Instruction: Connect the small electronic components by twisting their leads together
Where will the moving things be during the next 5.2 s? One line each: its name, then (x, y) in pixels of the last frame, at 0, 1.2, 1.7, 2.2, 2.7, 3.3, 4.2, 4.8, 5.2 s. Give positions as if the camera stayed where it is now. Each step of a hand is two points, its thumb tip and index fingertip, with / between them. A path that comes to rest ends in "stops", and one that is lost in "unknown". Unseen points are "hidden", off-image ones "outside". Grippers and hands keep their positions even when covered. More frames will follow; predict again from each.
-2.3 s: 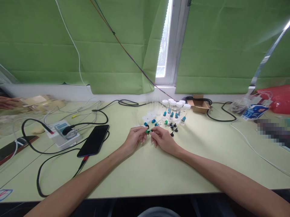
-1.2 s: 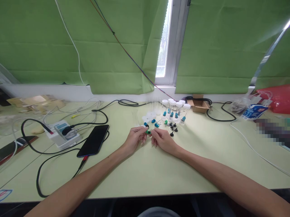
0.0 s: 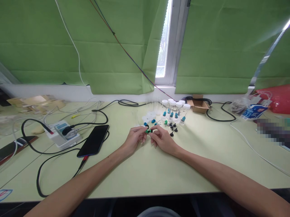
right hand: (150, 133)/(150, 133) (151, 131)/(151, 137) (150, 133)/(150, 135) (150, 133)/(150, 133) (150, 132)/(151, 138) (150, 133)/(150, 133) (152, 131)/(153, 139) (151, 130)/(153, 139) (153, 131)/(152, 133)

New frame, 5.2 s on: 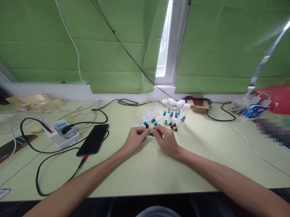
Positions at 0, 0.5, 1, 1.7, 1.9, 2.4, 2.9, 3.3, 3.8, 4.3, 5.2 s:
green and black component with wire leads: (151, 134) hidden hidden (157, 135) (157, 136) (156, 137) (155, 137) (157, 132) (162, 125) (159, 126) (156, 128)
clear plastic tube: hidden hidden (132, 122) (132, 122) (132, 122) (132, 122) (132, 123) (138, 125) (144, 131) stops
left hand: (151, 129)/(147, 139) (147, 139)/(152, 142) (147, 140)/(146, 144) (155, 139)/(149, 119) (151, 134)/(143, 116) (140, 122)/(132, 113) (139, 122)/(135, 116) (143, 125)/(143, 120) (146, 135)/(150, 129) (149, 136)/(152, 130) (149, 136)/(152, 130)
right hand: (153, 130)/(152, 133) (150, 137)/(148, 137) (151, 137)/(150, 141) (158, 127)/(158, 130) (159, 127)/(158, 130) (159, 128)/(157, 130) (158, 127)/(155, 128) (162, 121)/(160, 122) (172, 113)/(170, 116) (168, 115)/(168, 117) (163, 122)/(164, 118)

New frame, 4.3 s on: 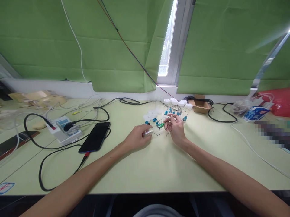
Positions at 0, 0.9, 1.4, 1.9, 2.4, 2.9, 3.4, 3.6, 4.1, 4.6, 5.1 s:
green and black component with wire leads: (161, 125) (158, 127) (157, 126) (156, 127) (154, 129) stops
right hand: (170, 114)/(170, 116) (166, 121)/(166, 117) (166, 119)/(166, 117) (163, 118)/(164, 119) (162, 119)/(164, 120) (162, 120)/(164, 121) (161, 120)/(163, 121) (161, 120)/(163, 122) (161, 121)/(162, 122) (161, 121)/(163, 122) (163, 119)/(164, 121)

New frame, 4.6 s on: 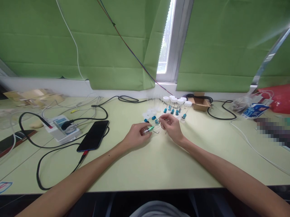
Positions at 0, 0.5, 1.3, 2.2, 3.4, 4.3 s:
green and black component with wire leads: (151, 128) (151, 128) (150, 129) (150, 129) (146, 130) (145, 132)
right hand: (159, 119)/(161, 120) (161, 117)/(162, 119) (160, 119)/(161, 121) (159, 119)/(160, 122) (157, 123)/(160, 125) (155, 127)/(160, 129)

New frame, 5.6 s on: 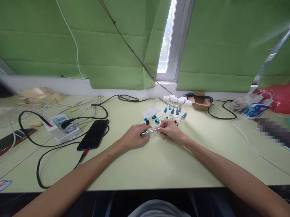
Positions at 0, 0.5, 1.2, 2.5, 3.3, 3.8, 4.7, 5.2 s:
green and black component with wire leads: (145, 133) (145, 133) (143, 130) (137, 122) (139, 123) stops
clear plastic tube: (146, 133) (146, 132) (145, 130) (136, 119) (138, 120) (141, 120) stops
white plastic cap: hidden hidden hidden (143, 124) (146, 127) (150, 131) stops
left hand: (147, 135)/(153, 130) (146, 135)/(152, 130) (146, 132)/(152, 126) (143, 124)/(139, 118) (148, 127)/(142, 121) (149, 125)/(146, 123) (147, 123)/(144, 120) (146, 123)/(145, 120)
right hand: (154, 129)/(162, 131) (154, 129)/(162, 131) (156, 124)/(159, 127) (157, 126)/(156, 129) (155, 129)/(153, 128) (151, 134)/(148, 127) (158, 131)/(157, 132) (160, 130)/(158, 132)

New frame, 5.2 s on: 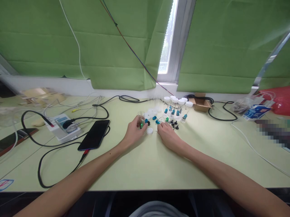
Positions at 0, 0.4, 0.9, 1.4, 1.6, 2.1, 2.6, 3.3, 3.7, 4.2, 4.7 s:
clear plastic tube: (141, 121) (141, 122) (144, 124) (144, 125) (144, 125) (144, 125) (145, 125) (145, 125) (140, 121) (141, 122) (143, 122)
small metal hex key: (156, 131) (155, 124) (154, 121) (153, 122) (153, 122) (153, 122) (153, 123) hidden hidden hidden hidden
white plastic cap: (150, 131) (150, 131) (150, 131) (150, 131) (150, 131) (150, 131) (150, 131) (150, 131) (149, 131) (151, 132) (156, 124)
left hand: (147, 124)/(146, 121) (145, 124)/(146, 121) (145, 127)/(148, 124) (146, 129)/(149, 126) (146, 129)/(149, 126) (146, 129)/(149, 127) (146, 129)/(150, 127) (146, 129)/(150, 126) (145, 124)/(145, 121) (146, 124)/(145, 121) (147, 125)/(146, 123)
right hand: (160, 131)/(158, 133) (159, 125)/(157, 129) (161, 122)/(158, 125) (159, 123)/(156, 125) (160, 123)/(156, 124) (162, 123)/(155, 125) (160, 123)/(156, 122) (160, 123)/(156, 122) (151, 133)/(147, 128) (153, 134)/(149, 134) (157, 125)/(153, 121)

